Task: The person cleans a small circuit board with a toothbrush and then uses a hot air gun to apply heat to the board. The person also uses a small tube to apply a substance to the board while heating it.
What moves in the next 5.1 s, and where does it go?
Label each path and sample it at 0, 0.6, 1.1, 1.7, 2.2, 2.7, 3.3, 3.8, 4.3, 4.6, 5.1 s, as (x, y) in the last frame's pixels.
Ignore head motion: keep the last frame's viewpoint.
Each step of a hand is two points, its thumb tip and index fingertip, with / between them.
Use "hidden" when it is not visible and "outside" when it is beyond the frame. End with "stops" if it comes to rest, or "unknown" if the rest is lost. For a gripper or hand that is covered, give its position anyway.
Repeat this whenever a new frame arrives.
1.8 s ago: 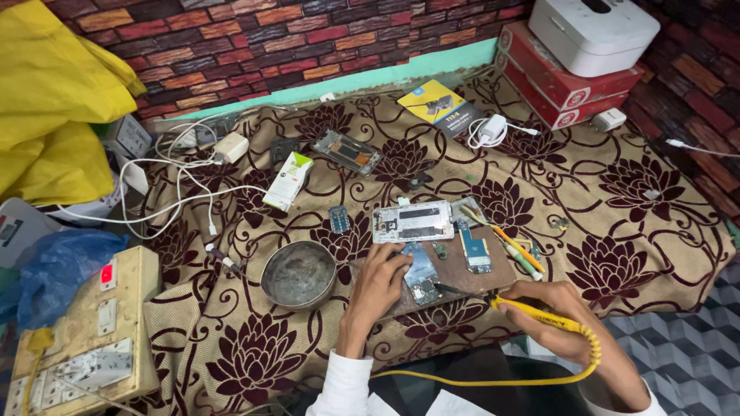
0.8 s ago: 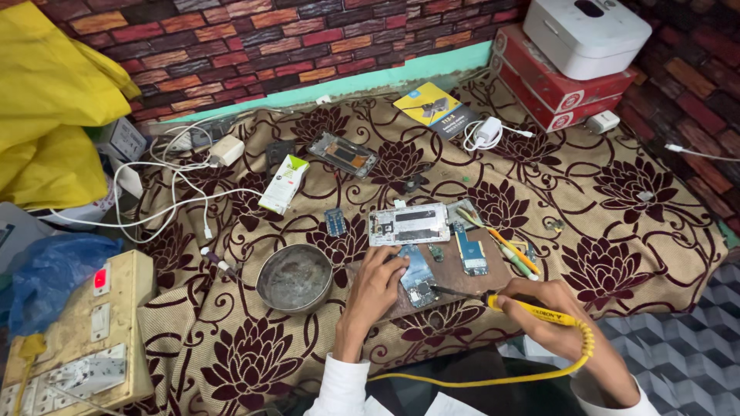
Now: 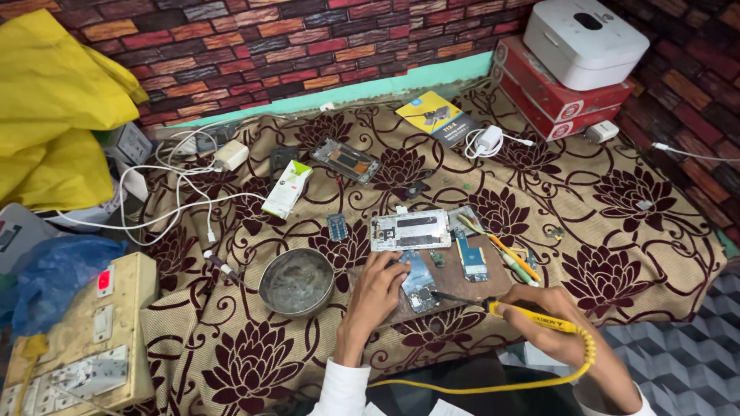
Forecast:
small purple tube with white ends: (220, 263) (220, 263) (220, 263) (220, 263) (220, 263) (220, 263) (220, 263) (220, 263) (220, 263) (220, 263) (260, 272)
left hand: (404, 277)/(407, 267) (404, 280)/(410, 269) (405, 280)/(411, 270) (387, 299)/(409, 285) (386, 302)/(412, 291) (392, 296)/(410, 287) (400, 282)/(415, 275) (399, 299)/(415, 283) (402, 296)/(413, 280) (372, 292)/(379, 289) (220, 268)/(213, 256)
right hand: (505, 312)/(502, 311) (509, 300)/(507, 304) (510, 298)/(509, 302) (503, 308)/(501, 307) (502, 319)/(500, 313) (502, 318)/(503, 300) (498, 309)/(502, 312) (495, 314)/(499, 313) stops

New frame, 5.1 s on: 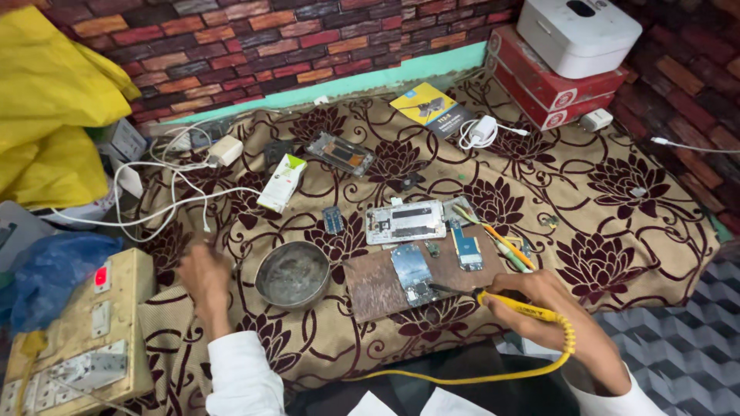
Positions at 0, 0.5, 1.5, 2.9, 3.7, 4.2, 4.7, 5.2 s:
yellow soldering iron: (497, 300) (499, 300) (500, 297) (500, 297) (506, 282) (503, 289) stops
small purple tube with white ends: (256, 265) (301, 274) (356, 270) (381, 272) (374, 282) stops
left hand: (217, 261)/(209, 250) (295, 284)/(314, 280) (351, 250)/(358, 277) (391, 275)/(383, 253) (380, 284)/(363, 275) stops
right hand: (488, 305)/(494, 303) (490, 304)/(495, 300) (491, 301)/(500, 303) (491, 300)/(497, 296) (508, 278)/(506, 285) (508, 297)/(494, 287) (496, 291)/(499, 292) (499, 296)/(504, 298)

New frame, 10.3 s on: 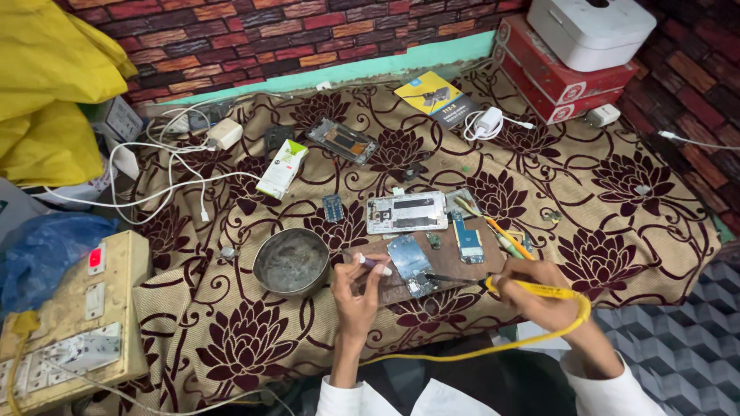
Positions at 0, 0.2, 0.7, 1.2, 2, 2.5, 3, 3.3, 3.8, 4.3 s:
right hand: (498, 281)/(504, 293) (496, 290)/(506, 300) (505, 290)/(507, 300) (504, 290)/(510, 303) (504, 286)/(509, 298) (507, 280)/(510, 292) (508, 281)/(512, 293) (507, 282)/(510, 292) (512, 267)/(512, 285) (506, 286)/(510, 294)

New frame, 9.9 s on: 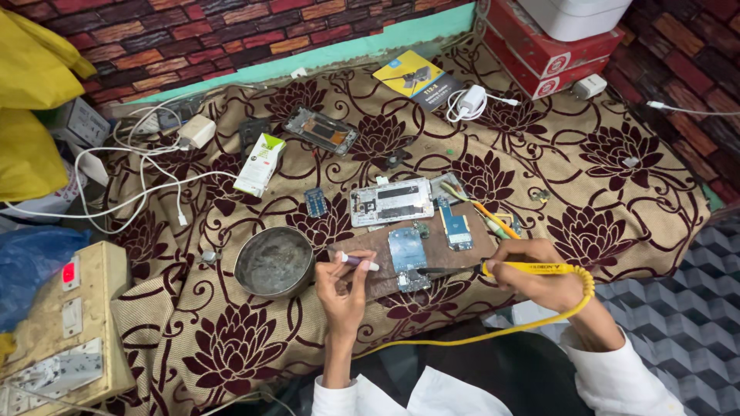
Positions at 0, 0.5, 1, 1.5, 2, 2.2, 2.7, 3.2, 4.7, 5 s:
right hand: (496, 269)/(499, 278) (495, 264)/(501, 277) (491, 278)/(499, 281) (498, 281)/(499, 271) (507, 278)/(507, 282) (509, 268)/(512, 276) (509, 265)/(515, 280) (504, 277)/(504, 283) (511, 275)/(517, 286) (507, 278)/(514, 288)

